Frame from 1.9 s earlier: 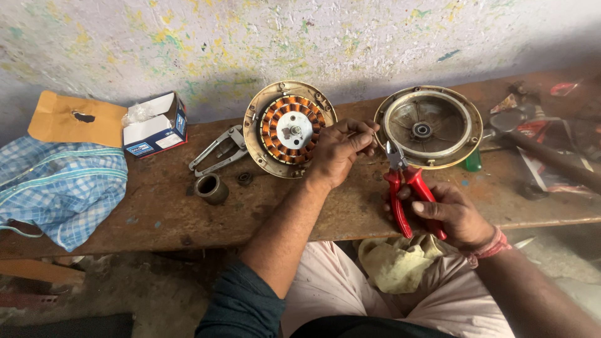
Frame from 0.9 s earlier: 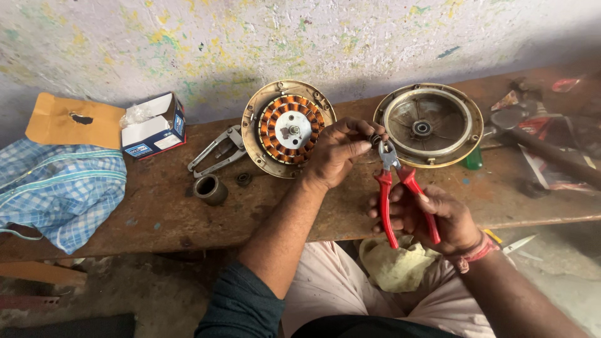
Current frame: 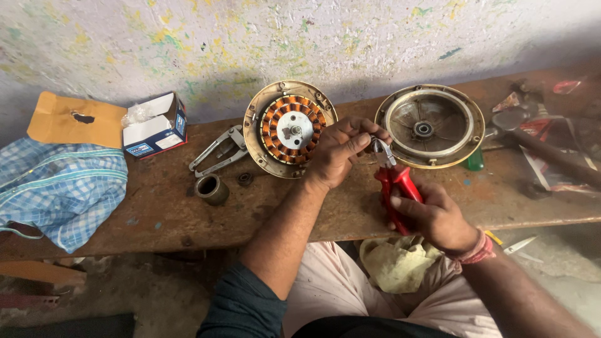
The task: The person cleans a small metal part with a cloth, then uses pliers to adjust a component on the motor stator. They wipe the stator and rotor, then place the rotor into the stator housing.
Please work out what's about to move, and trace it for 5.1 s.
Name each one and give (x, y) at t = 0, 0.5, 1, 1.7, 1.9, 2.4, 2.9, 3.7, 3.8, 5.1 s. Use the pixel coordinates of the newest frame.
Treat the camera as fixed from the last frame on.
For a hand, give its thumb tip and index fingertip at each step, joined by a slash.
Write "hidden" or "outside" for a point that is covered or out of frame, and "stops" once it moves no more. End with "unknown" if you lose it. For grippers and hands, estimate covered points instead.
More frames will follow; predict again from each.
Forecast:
red-handled cutting pliers: (395, 182) (400, 174) (398, 176) (397, 169) (397, 171) (397, 172) (400, 171) (398, 172) (397, 171) (395, 195)
left hand: (366, 139)/(372, 135) (367, 141)/(375, 136) (364, 141)/(371, 134) (369, 132)/(379, 131) (367, 131)/(382, 139) (366, 128)/(380, 142) (368, 136)/(385, 135) (372, 125)/(384, 137) (374, 123)/(385, 136) (354, 143)/(362, 132)
right hand: (394, 200)/(382, 190) (400, 196)/(413, 170) (398, 188)/(383, 177) (390, 200)/(388, 172) (390, 203)/(387, 177) (398, 199)/(391, 177) (396, 203)/(385, 177) (396, 203)/(383, 174) (394, 201)/(383, 172) (414, 209)/(385, 203)

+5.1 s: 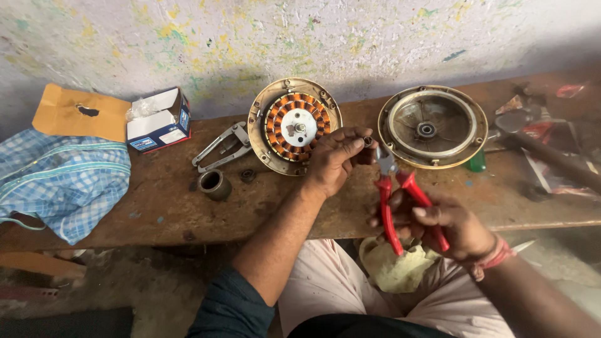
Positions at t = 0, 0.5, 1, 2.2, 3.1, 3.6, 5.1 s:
red-handled cutting pliers: (399, 196) (393, 199) (392, 198) (401, 189) (421, 163) (414, 180) (414, 165)
small dark metal ring: (369, 142) (371, 150) (368, 148) (371, 151) (372, 154) stops
left hand: (358, 143)/(367, 133) (362, 151)/(366, 141) (360, 150)/(364, 142) (362, 154)/(371, 145) (364, 157)/(371, 145) (360, 150)/(360, 143) (366, 158)/(371, 148)
right hand: (418, 211)/(389, 204) (410, 210)/(381, 204) (412, 209)/(382, 205) (404, 210)/(399, 203) (428, 183)/(425, 160) (425, 212)/(420, 202) (422, 181)/(415, 165)

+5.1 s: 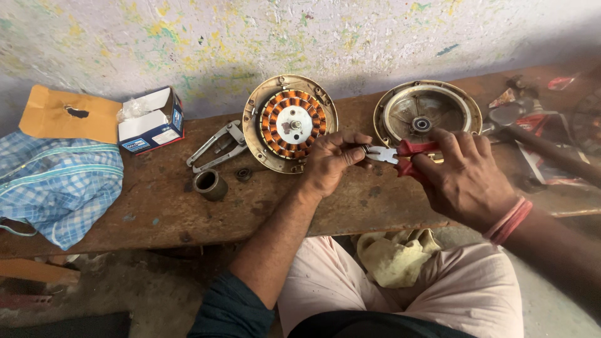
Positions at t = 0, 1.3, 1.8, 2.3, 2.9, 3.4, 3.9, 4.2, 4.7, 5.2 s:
red-handled cutting pliers: (409, 158) (415, 166) (424, 155) (417, 157) (418, 155) (419, 156) (427, 165) (441, 184) (451, 179) (451, 179)
small dark metal ring: (363, 149) (370, 157) (368, 155) (372, 151) (375, 156) (378, 158) (359, 148) hidden hidden hidden
left hand: (361, 152)/(365, 141) (374, 163)/(367, 152) (371, 161)/(366, 150) (372, 159)/(372, 144) (377, 166)/(374, 155) (380, 165)/(377, 157) (368, 153)/(362, 145) (361, 142)/(358, 129) (306, 127)/(295, 117) (283, 118)/(242, 89)
right hand: (418, 174)/(410, 157) (430, 178)/(417, 162) (439, 172)/(432, 147) (438, 180)/(430, 155) (440, 178)/(432, 149) (435, 174)/(427, 147) (448, 189)/(423, 167) (439, 205)/(443, 179) (370, 201)/(368, 185) (326, 113)/(349, 85)

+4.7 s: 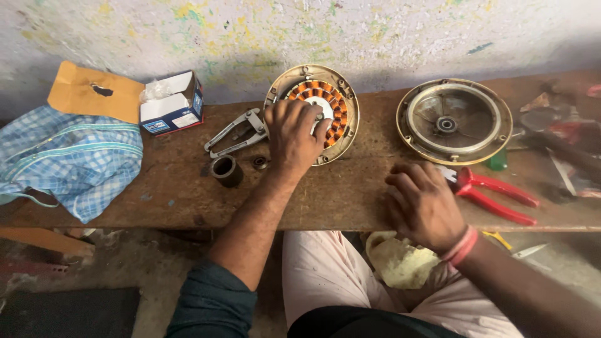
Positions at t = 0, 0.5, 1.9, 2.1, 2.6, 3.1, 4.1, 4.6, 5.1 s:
copper-wound stator in its housing: (314, 114) (314, 114) (312, 113) (318, 113) (339, 115) (347, 119) stops
left hand: (329, 121)/(319, 111) (307, 112)/(269, 80) (307, 111)/(266, 88) (316, 112)/(273, 86) (337, 136)/(292, 88) (346, 143)/(307, 94) (344, 144)/(308, 93) (344, 142)/(307, 92) (342, 142)/(304, 90)
right hand: (390, 202)/(389, 184) (351, 109)/(376, 81) (324, 113)/(344, 79) (334, 116)/(351, 84) (353, 136)/(362, 75) (363, 142)/(381, 79) (359, 141)/(382, 87) stops

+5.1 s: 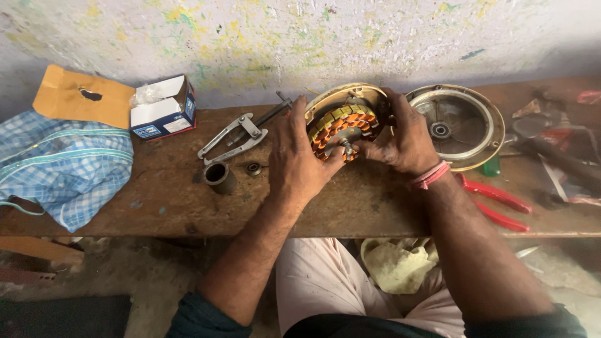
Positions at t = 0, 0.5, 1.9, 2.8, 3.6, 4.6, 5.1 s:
copper-wound stator in its housing: (344, 125) (345, 125) (346, 120) (350, 114) (348, 117) (353, 115) (346, 117)
left hand: (339, 148)/(301, 96) (340, 150)/(300, 98) (341, 118)/(325, 94) (346, 118)/(328, 92) (341, 118)/(325, 91) (348, 118)/(333, 94) (341, 119)/(327, 93)
right hand: (356, 148)/(379, 91) (357, 148)/(380, 92) (358, 138)/(364, 127) (410, 137)/(409, 122) (359, 146)/(360, 146) (385, 154)/(390, 139) (377, 173)/(383, 160)

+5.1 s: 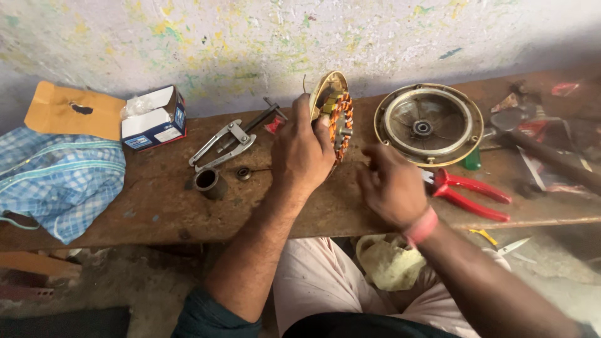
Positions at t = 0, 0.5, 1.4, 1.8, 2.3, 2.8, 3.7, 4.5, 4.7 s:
red-handled cutting pliers: (458, 190) (458, 190) (458, 190) (458, 190) (458, 190) (458, 190) (450, 178) (451, 172) (451, 172)
copper-wound stator in its housing: (332, 117) (330, 120) (343, 116) (338, 114) (314, 125) (308, 129) (307, 121) stops
round rotor cover with bearing: (428, 125) (428, 125) (428, 125) (428, 125) (428, 125) (428, 125) (423, 95) (429, 99) (427, 98)
pale yellow cloth: (390, 262) (386, 263) (380, 209) (379, 214) (372, 227) (412, 270) (392, 261) stops
left hand: (325, 119)/(310, 95) (324, 122)/(308, 97) (333, 129)/(318, 99) (327, 127)/(313, 97) (286, 110)/(278, 98) (276, 113)/(253, 98) (390, 91)/(376, 80) (390, 99)/(377, 91) (390, 99)/(377, 91)
right hand: (363, 170)/(368, 156) (399, 250)/(407, 234) (371, 148)/(372, 137) (351, 143)/(360, 136) (401, 217)/(421, 236) (446, 258)/(452, 246) (446, 197)/(463, 189) (450, 194)/(468, 188) (451, 194)/(469, 187)

